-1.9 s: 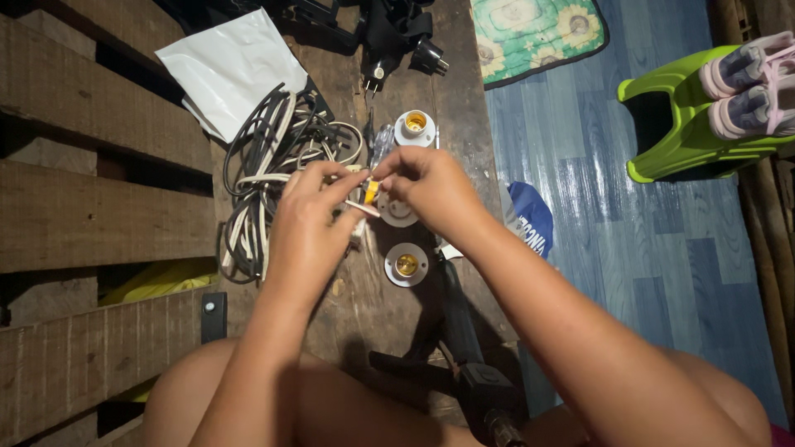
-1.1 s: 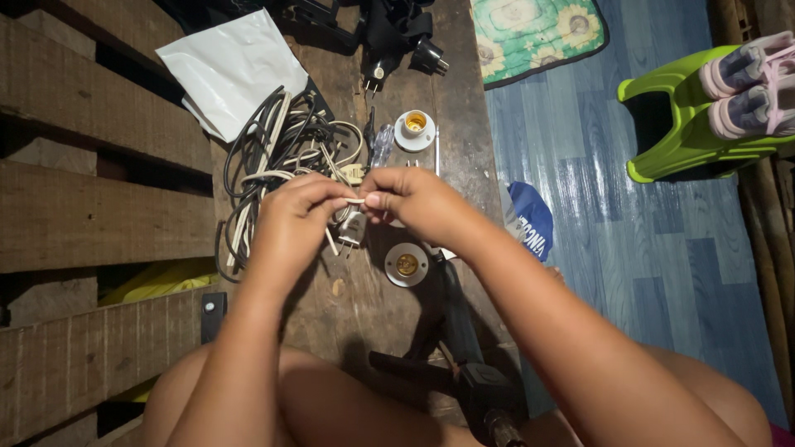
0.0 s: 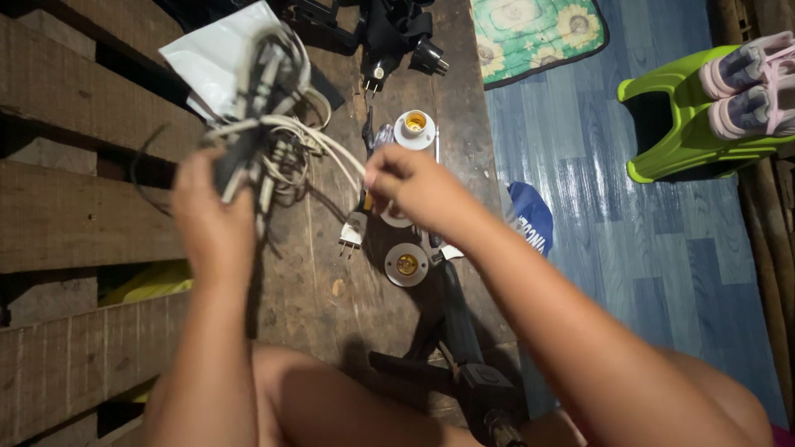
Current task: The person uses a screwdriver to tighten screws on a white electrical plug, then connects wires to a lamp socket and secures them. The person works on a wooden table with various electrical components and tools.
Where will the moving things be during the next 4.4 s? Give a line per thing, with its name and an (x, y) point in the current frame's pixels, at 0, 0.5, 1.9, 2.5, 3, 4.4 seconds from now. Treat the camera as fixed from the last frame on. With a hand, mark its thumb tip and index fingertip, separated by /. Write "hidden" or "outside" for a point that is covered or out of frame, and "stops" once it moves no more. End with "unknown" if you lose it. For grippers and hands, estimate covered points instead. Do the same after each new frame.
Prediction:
bundle of black and white cables: (263, 130) (273, 147) stops
left hand: (249, 181)/(234, 157) (190, 174)/(187, 146) (370, 208)/(374, 200) (376, 205)/(381, 195) (372, 199)/(373, 192) (374, 203)/(370, 203)
right hand: (367, 177)/(369, 185) (392, 172)/(396, 178) (394, 176)/(388, 189) (387, 195)/(391, 180) (384, 181)/(387, 205) (383, 196)/(388, 209)

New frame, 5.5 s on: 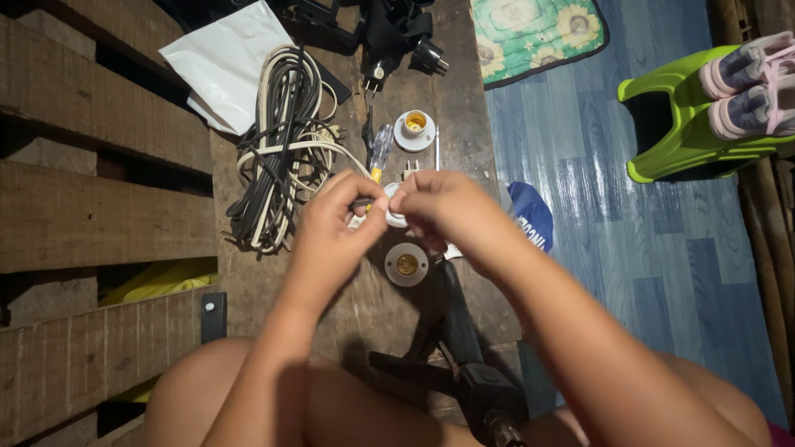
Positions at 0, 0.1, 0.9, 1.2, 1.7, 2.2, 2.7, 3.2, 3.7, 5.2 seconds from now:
round white lamp socket: (395, 207) (395, 207) (395, 207) (395, 207) (398, 181) (399, 180) (397, 180) (413, 174) (399, 183) (391, 190)
electrical cord with stripped end: (383, 201) (380, 198) (382, 206) (365, 189) (378, 191) (380, 191) (378, 192) (378, 193) (380, 196) (378, 210)
left hand: (386, 204)/(379, 201) (379, 199)/(377, 200) (378, 210)/(371, 205) (356, 194)/(366, 188) (371, 197)/(370, 197) (375, 198)/(368, 202) (370, 199)/(367, 198) (373, 202)/(375, 197) (372, 205)/(367, 192) (366, 215)/(367, 184)
right hand: (401, 205)/(399, 211) (394, 206)/(395, 192) (399, 199)/(399, 209) (408, 241)/(397, 174) (386, 212)/(414, 153) (386, 211)/(415, 160) (385, 214)/(415, 160) (397, 205)/(435, 154) (379, 210)/(420, 162) (380, 221)/(410, 164)

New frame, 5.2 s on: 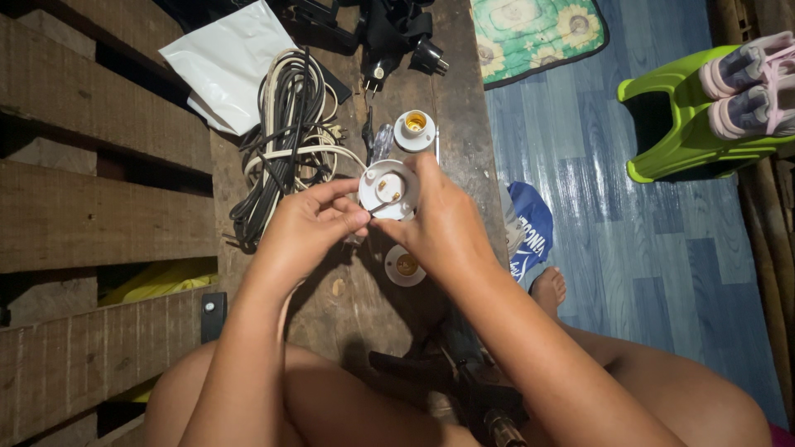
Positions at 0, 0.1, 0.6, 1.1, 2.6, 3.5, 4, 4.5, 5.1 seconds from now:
left hand: (364, 215)/(365, 184) (366, 214)/(365, 182) (374, 211)/(371, 183) (376, 209)/(376, 191) (374, 213)/(381, 186) (369, 206)/(370, 176) (372, 210)/(375, 178) (373, 214)/(372, 179) (370, 218)/(367, 180)
right hand: (377, 221)/(407, 163) (375, 221)/(407, 167) (375, 213)/(417, 164) (377, 224)/(401, 173) (386, 228)/(399, 173) (392, 222)/(395, 188) (389, 224)/(391, 191) (409, 190)/(410, 185) (412, 195)/(407, 185)

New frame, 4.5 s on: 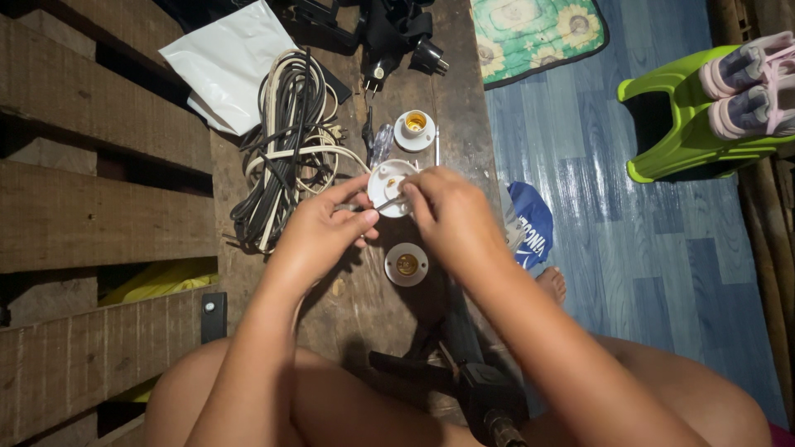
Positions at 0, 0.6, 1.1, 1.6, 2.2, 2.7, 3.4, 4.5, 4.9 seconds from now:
round white lamp socket: (395, 187) (391, 194) (405, 186) (385, 220) stops
electrical cord with stripped end: (383, 206) (381, 210) (381, 214) (365, 195) (375, 203) (374, 199) (373, 196) (363, 204) (366, 205)
left hand: (374, 215)/(373, 180) (370, 218)/(367, 180) (372, 223)/(367, 182) (355, 207)/(367, 197) (370, 211)/(375, 211) (364, 205)/(371, 210) (369, 205)/(368, 205) (357, 210)/(369, 226) (362, 214)/(367, 214)
right hand: (409, 191)/(411, 185) (413, 195)/(408, 186) (425, 191)/(422, 180) (407, 181)/(407, 172) (389, 203)/(400, 202) (393, 200)/(394, 184) (380, 192)/(375, 197) (384, 217)/(371, 199) (383, 215)/(381, 208)

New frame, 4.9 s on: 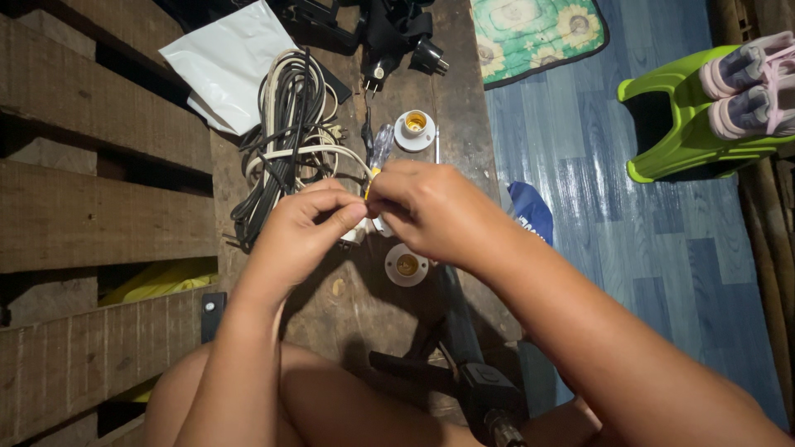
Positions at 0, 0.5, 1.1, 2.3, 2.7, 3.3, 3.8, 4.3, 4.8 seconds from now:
round white lamp socket: (383, 223) (383, 223) (385, 217) (384, 188) (382, 190) (382, 187) (380, 188) (380, 188) (372, 189)
electrical cord with stripped end: (366, 204) (370, 205) (353, 204) (362, 205) (361, 199) (367, 190) (368, 190) (368, 185) (362, 185)
left hand: (362, 213)/(367, 213) (367, 210)/(372, 210) (347, 208)/(347, 206) (351, 214)/(349, 209) (350, 208)/(348, 205) (358, 201)/(355, 190) (363, 203)/(357, 181) (361, 192)/(358, 180) (359, 189)/(356, 182)
right hand: (384, 214)/(382, 207) (379, 208)/(380, 201) (380, 216)/(391, 189) (403, 190)/(410, 193) (398, 193)/(406, 194) (401, 190)/(410, 192) (397, 191)/(409, 183) (399, 194)/(409, 186) (389, 195)/(402, 184)

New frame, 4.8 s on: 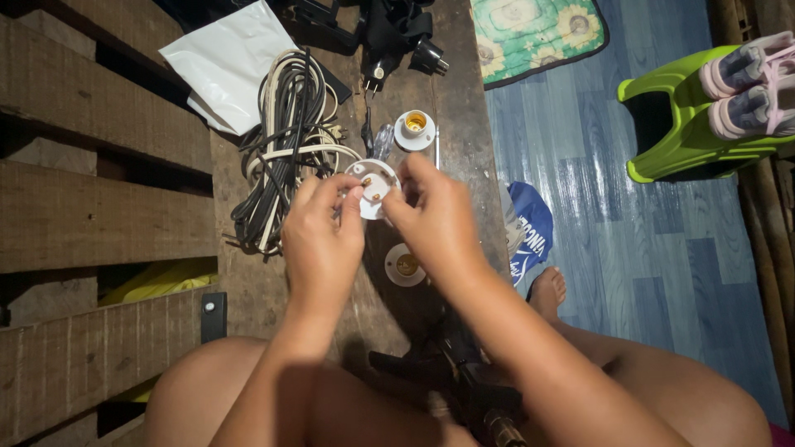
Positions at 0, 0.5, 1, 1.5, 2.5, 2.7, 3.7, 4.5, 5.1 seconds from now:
round white lamp socket: (371, 189) (370, 189) (373, 189) (384, 178) (386, 217) (379, 219) stops
left hand: (359, 189)/(355, 182) (354, 187)/(351, 179) (358, 187)/(354, 180) (354, 194)/(354, 184) (367, 200)/(368, 194) (358, 198)/(360, 194) (365, 199)/(364, 195) (368, 199)/(368, 196) (365, 205)/(362, 201)
right hand: (389, 195)/(402, 184) (385, 195)/(396, 189) (389, 197)/(399, 195) (403, 182)/(410, 182) (398, 215)/(394, 208) (384, 195)/(381, 175) (378, 182)/(381, 184) (384, 196)/(388, 200) (378, 203)/(383, 199)

